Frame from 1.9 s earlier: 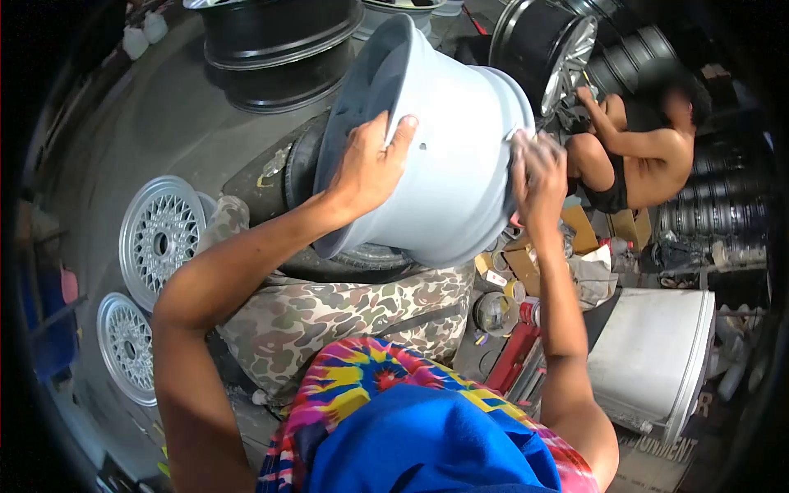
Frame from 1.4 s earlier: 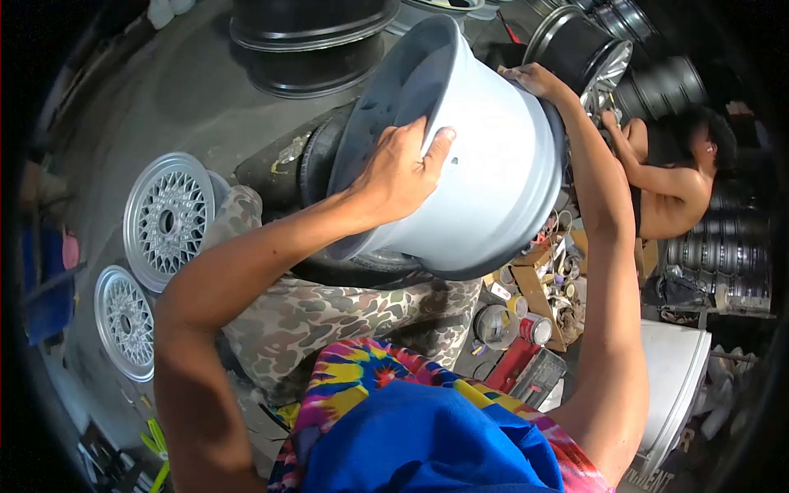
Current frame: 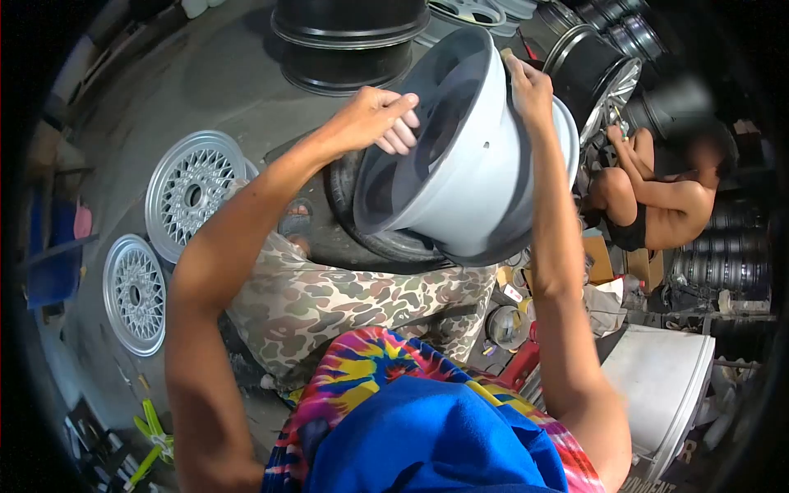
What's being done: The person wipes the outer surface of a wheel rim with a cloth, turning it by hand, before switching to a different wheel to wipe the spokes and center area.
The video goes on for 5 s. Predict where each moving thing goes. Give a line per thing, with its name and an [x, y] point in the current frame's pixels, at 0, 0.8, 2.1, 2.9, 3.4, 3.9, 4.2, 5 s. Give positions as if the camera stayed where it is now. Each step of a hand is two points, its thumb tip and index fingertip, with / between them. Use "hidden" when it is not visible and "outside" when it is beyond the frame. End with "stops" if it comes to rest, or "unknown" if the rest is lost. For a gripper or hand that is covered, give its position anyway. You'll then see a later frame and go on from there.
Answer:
light grey wheel rim: [466, 150] [469, 154] [466, 155] [483, 162] stops
small tan sanding cloth: [508, 57] [520, 260] [541, 130] [530, 86] [539, 187] [555, 114] [555, 213] [578, 146]
left hand: [417, 93]/[414, 122] [368, 189]/[366, 155] [369, 174]/[361, 172] [490, 107]/[474, 81] [483, 100]/[462, 72] [480, 102]/[464, 74] [476, 105]/[471, 85] [485, 106]/[471, 79]
right hand: [511, 54]/[506, 58] [530, 260]/[519, 259] [535, 140]/[538, 125] [527, 81]/[530, 86] [530, 212]/[535, 182] [553, 108]/[555, 110] [539, 228]/[546, 208] [570, 145]/[569, 148]

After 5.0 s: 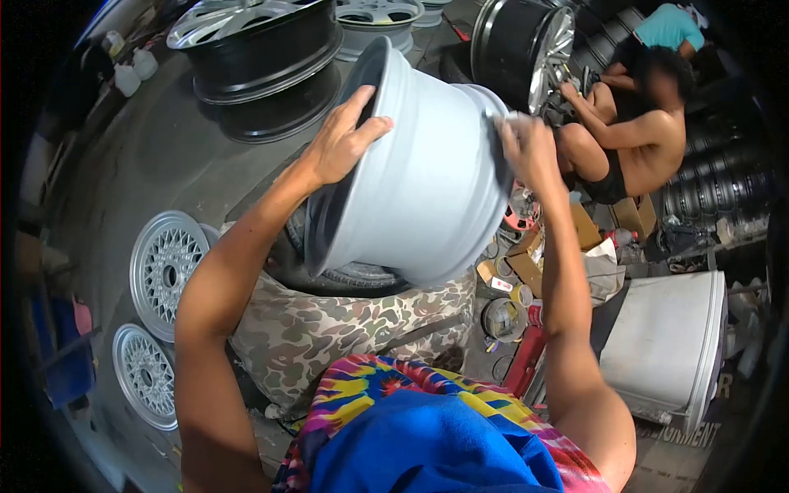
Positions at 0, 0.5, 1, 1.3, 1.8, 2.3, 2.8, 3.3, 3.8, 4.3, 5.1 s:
light grey wheel rim: [412, 166] [448, 182] [466, 186] [466, 186] [443, 171] [440, 173] [436, 175] [431, 174] [440, 169] [443, 171] [433, 166]
small tan sanding cloth: [509, 120] [538, 218] [499, 247] [489, 200] hidden hidden hidden hidden hidden hidden hidden
left hand: [391, 116]/[378, 92] [438, 123]/[442, 101] [498, 241]/[487, 240] [490, 199]/[483, 196] [470, 190]/[479, 162] [443, 189]/[454, 159] [439, 111]/[438, 91] [474, 91]/[451, 91] [464, 115]/[459, 98] [486, 181]/[494, 154] [503, 102]/[485, 100]
right hand: [500, 122]/[502, 125] [568, 209]/[542, 205] [500, 265]/[496, 265] [513, 222]/[518, 211] [496, 199]/[504, 180] [492, 198]/[496, 182] [492, 199]/[496, 183] [495, 200]/[499, 184] [493, 199]/[494, 183] [491, 199]/[492, 186] [505, 202]/[503, 193]

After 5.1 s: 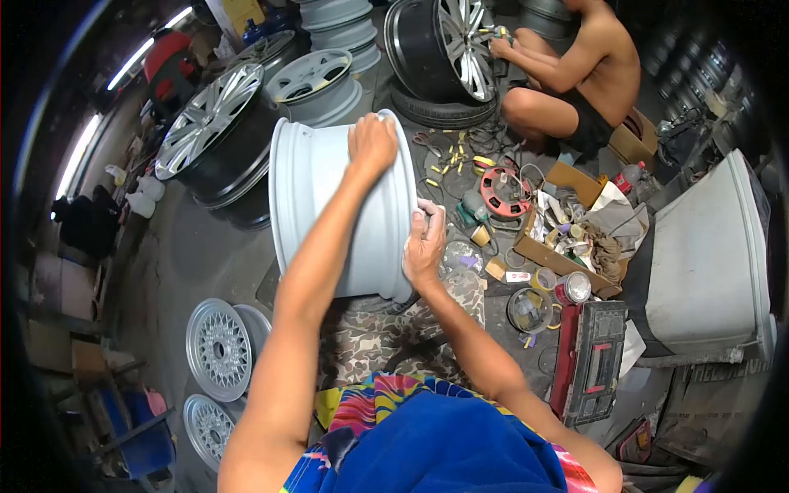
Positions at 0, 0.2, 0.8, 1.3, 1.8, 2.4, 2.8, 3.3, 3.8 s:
light grey wheel rim: [345, 207] [346, 208] [347, 209] [341, 227] [338, 228] [335, 213] [333, 217] [324, 214] [321, 208]
small tan sanding cloth: hidden hidden hidden [351, 223] [355, 195] [319, 126] [306, 134] [291, 140] [293, 200]
left hand: [392, 117]/[384, 122] [395, 104]/[389, 111] [394, 102]/[384, 111] [320, 214]/[347, 209] [279, 163]/[264, 151] [297, 167]/[276, 165] [272, 161]/[285, 170] [255, 162]/[280, 176] [253, 165]/[284, 178]
right hand: [417, 208]/[420, 199] [419, 209]/[421, 203] [419, 209]/[418, 205] [439, 209]/[433, 201] [360, 211]/[355, 185] [307, 129]/[320, 123] [294, 140]/[301, 133] [280, 148]/[288, 146] [287, 214]/[282, 201]

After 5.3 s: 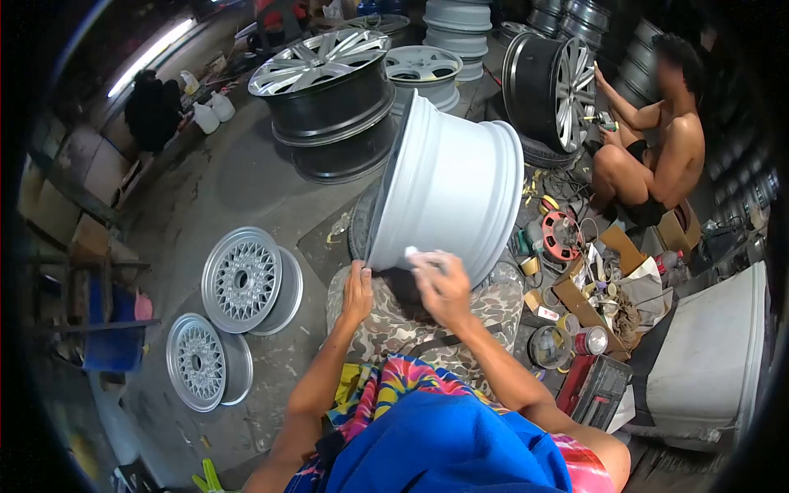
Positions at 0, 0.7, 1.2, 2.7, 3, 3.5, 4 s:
small tan sanding cloth: [414, 256] [485, 280] [523, 198] [427, 101] [399, 186] [427, 136] [460, 110]
left hand: [366, 265]/[365, 260] [366, 261]/[361, 252] [370, 204]/[369, 215] [393, 116]/[389, 141] [392, 115]/[395, 139] [404, 121]/[392, 143] [421, 141]/[390, 146]
right hand: [419, 268]/[415, 255] [483, 273]/[474, 283] [534, 194]/[522, 192] [420, 95]/[427, 107] [401, 200]/[400, 179] [424, 149]/[425, 137] [455, 107]/[468, 112]

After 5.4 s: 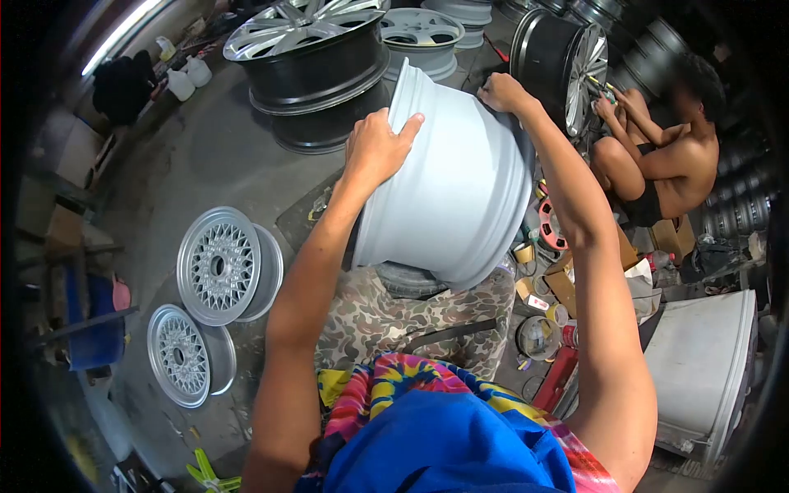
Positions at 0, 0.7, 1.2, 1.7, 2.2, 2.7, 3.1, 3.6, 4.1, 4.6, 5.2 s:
small tan sanding cloth: [483, 92] [498, 90] [521, 157] [521, 167] [481, 109] [445, 81] [437, 107] [417, 124] [388, 157] [406, 125] [476, 166]
left hand: [424, 114]/[386, 121] [422, 115]/[392, 127] [427, 120]/[393, 129] [427, 122]/[395, 129] [422, 117]/[391, 129] [420, 105]/[392, 125] [403, 95]/[398, 126] [396, 94]/[404, 129] [341, 107]/[389, 139] [356, 269]/[355, 261] [355, 257]/[358, 263]
right hand: [479, 87]/[489, 92] [491, 88]/[501, 93] [528, 177]/[523, 158] [524, 183]/[522, 166] [471, 115]/[480, 114] [443, 73]/[449, 87] [425, 114]/[426, 103] [407, 144]/[408, 123] [385, 170]/[381, 149] [388, 133]/[390, 120] [475, 176]/[473, 157]

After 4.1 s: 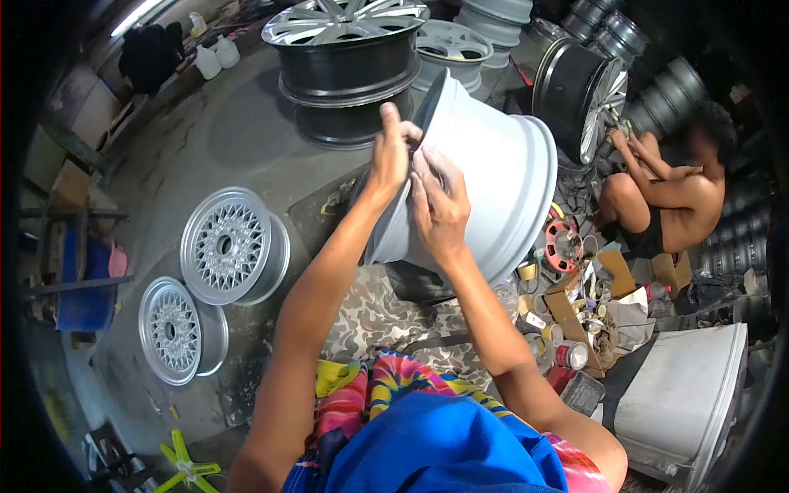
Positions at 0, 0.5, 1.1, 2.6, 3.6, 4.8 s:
light grey wheel rim: [464, 179] [464, 184] [461, 187] [459, 188] [475, 192] [459, 186]
small tan sanding cloth: [425, 155] [445, 129] [502, 177] [530, 113] [559, 159] [500, 135]
left hand: [383, 103]/[422, 141] [370, 263]/[369, 256] [372, 250]/[372, 258] [383, 239]/[379, 239] [411, 196]/[392, 210] [425, 116]/[418, 135]
right hand: [420, 168]/[420, 147] [427, 134]/[430, 122] [499, 186]/[500, 168] [526, 107]/[540, 106] [547, 168]/[551, 157] [493, 142]/[499, 149]

